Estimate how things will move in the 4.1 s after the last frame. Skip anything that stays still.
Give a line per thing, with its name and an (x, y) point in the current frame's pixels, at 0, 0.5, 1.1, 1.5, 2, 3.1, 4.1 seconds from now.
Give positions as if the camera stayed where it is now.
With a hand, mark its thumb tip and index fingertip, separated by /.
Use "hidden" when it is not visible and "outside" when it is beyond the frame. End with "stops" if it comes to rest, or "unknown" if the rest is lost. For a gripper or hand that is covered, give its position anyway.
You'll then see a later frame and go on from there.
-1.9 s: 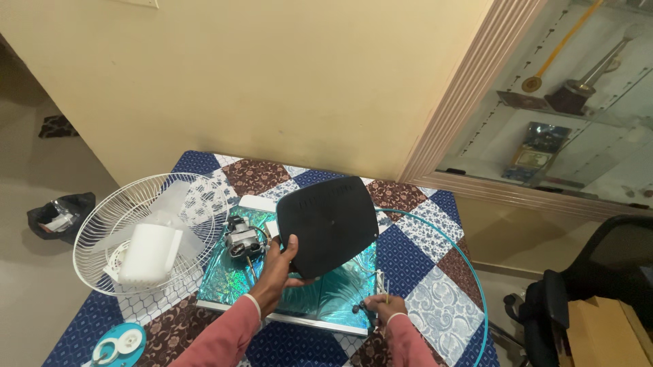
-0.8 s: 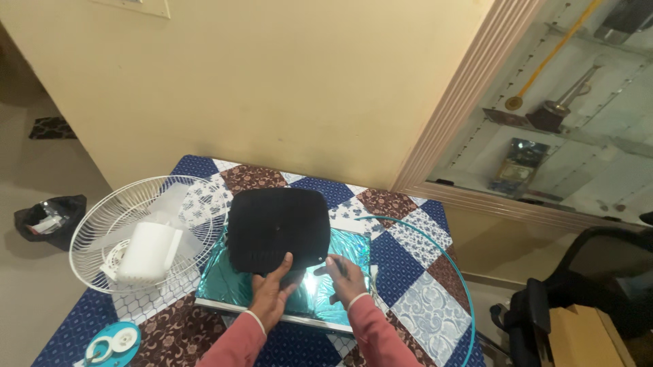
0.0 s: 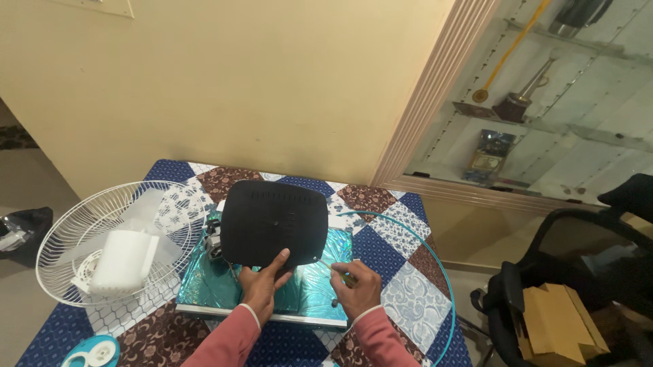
teal fan stand with black base plate: (274, 223) (279, 225) (280, 226) (280, 227) (281, 226) (289, 231) (286, 233)
left hand: (287, 255)/(266, 248) (292, 258)/(269, 250) (293, 259)/(272, 251) (293, 260)/(272, 252) (294, 259)/(274, 253) (300, 265)/(283, 259) (289, 260)/(286, 265)
right hand: (334, 273)/(334, 266) (337, 273)/(336, 269) (337, 272)/(337, 271) (337, 271)/(338, 270) (338, 271)/(338, 270) (339, 265)/(341, 270) (336, 299)/(331, 280)

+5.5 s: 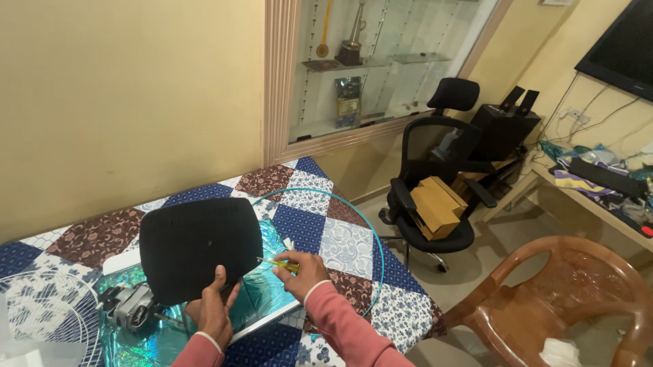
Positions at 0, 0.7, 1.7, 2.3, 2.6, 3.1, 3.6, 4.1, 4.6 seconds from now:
teal fan stand with black base plate: (201, 249) (197, 250) (199, 248) (197, 248) (198, 248) (202, 245) (200, 245) (201, 245) (194, 233)
yellow-handled screwdriver: (285, 265) (285, 264) (285, 260) (283, 260) (283, 260) (276, 256) (269, 252) (270, 252) hidden
left hand: (222, 266)/(228, 273) (220, 269)/(211, 277) (220, 266)/(209, 271) (216, 264)/(215, 272) (218, 264)/(215, 272) (219, 260)/(213, 262) (218, 259)/(212, 264) (219, 258)/(212, 263) (208, 252)/(210, 253)
right hand: (275, 270)/(276, 260) (276, 262)/(280, 262) (274, 257)/(279, 258) (274, 255)/(278, 257) (272, 255)/(277, 257) (275, 259)/(275, 257) (279, 257)/(268, 252) (270, 256)/(273, 257) (270, 288)/(271, 290)

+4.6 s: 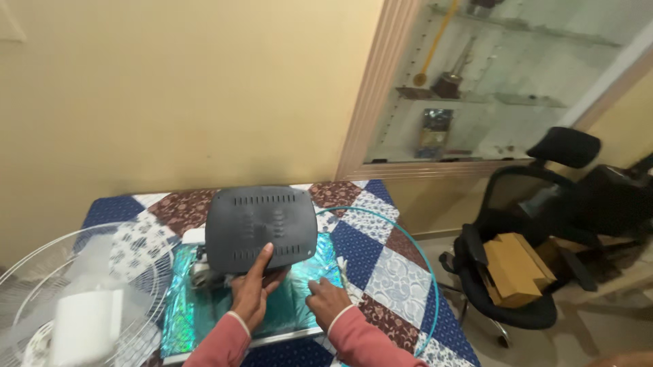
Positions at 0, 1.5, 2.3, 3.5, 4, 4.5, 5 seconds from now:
teal fan stand with black base plate: (261, 228) (274, 247) stops
yellow-handled screwdriver: hidden (331, 286) (332, 292) (328, 284) (324, 277) (324, 272) (328, 279)
left hand: (269, 251)/(269, 251) (289, 270)/(275, 268) (289, 269)/(276, 266) (287, 270)/(285, 268) (285, 267)/(278, 263) stops
right hand: (314, 303)/(314, 305) (335, 286)/(329, 292) (338, 284)/(326, 298) (332, 275)/(328, 290) (328, 288)/(328, 287) (326, 283)/(330, 278) (327, 278)/(339, 287)

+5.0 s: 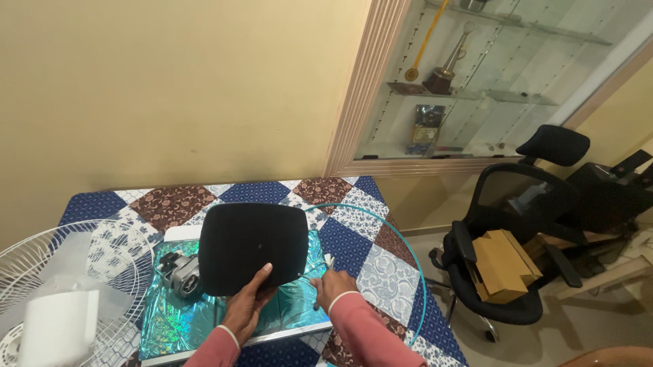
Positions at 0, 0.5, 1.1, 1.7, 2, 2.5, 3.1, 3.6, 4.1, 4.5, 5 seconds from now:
yellow-handled screwdriver: (313, 280) (305, 278) (310, 278) (305, 277) (305, 274) (308, 274) (304, 271) (302, 271) (306, 271) (309, 270) (316, 270)
right hand: (312, 280)/(325, 288) (316, 289)/(312, 282) (312, 287)/(319, 289) (305, 286)/(312, 283) (315, 282)/(309, 278) (304, 281)/(315, 270) (310, 280)/(306, 268) (315, 281)/(306, 273) (306, 274)/(308, 273) (310, 278)/(305, 274) (302, 283)/(304, 280)

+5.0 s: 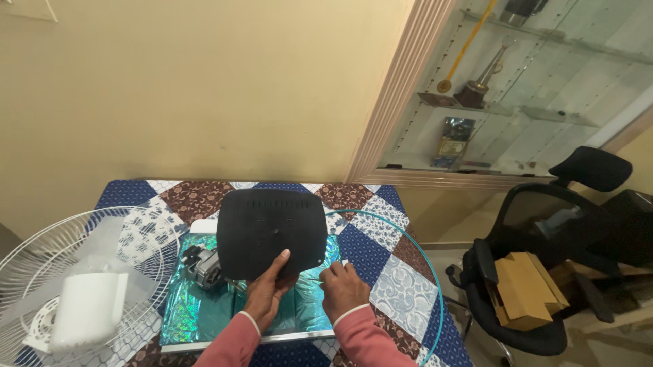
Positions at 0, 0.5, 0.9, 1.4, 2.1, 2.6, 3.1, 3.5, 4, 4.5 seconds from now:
teal fan stand with black base plate: (271, 233) (275, 236) (276, 238) (274, 238) (274, 239) (278, 240) (279, 243) (280, 242) (285, 244) (280, 249)
yellow-handled screwdriver: (336, 274) (343, 274) (326, 265) (323, 264) (318, 265) (313, 291) (327, 278) (318, 283) (318, 297) (329, 296)
left hand: (285, 257)/(281, 254) (288, 260)/(277, 258) (288, 262)/(276, 260) (285, 264)/(277, 261) (286, 264)/(276, 263) (288, 268)/(274, 265) (290, 270)/(277, 267) (292, 269)/(280, 267) (293, 272)/(280, 265) (289, 277)/(269, 273)
right hand: (321, 285)/(323, 282) (326, 265)/(335, 270) (319, 263)/(327, 268) (318, 266)/(323, 266) (316, 272)/(318, 263) (319, 281)/(315, 281) (319, 277)/(321, 271) (318, 289)/(321, 280) (325, 289)/(325, 287) (331, 303)/(329, 298)

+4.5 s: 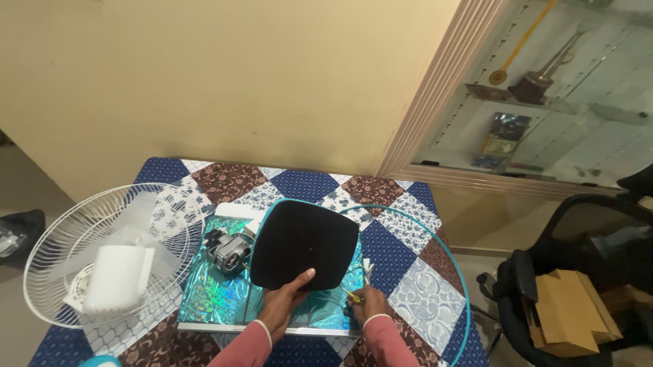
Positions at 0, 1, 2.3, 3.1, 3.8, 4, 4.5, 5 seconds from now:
teal fan stand with black base plate: (304, 245) (305, 248) (309, 274) (300, 285) (299, 286) (301, 287) (300, 282) (303, 282)
yellow-handled screwdriver: (352, 296) (372, 274) (347, 277) (366, 266) (342, 214) (338, 220) (331, 221) (339, 223)
left hand: (311, 275)/(292, 267) (298, 268)/(300, 271) (289, 297)/(282, 279) (284, 297)/(271, 261) (282, 299)/(280, 259) (281, 297)/(280, 259) (281, 292)/(280, 255) (284, 293)/(283, 257)
right hand: (353, 302)/(352, 297) (356, 275)/(358, 265) (327, 286)/(333, 276) (353, 265)/(357, 254) (330, 218)/(336, 221) (327, 228)/(333, 235) (317, 226)/(323, 230) (329, 228)/(330, 232)

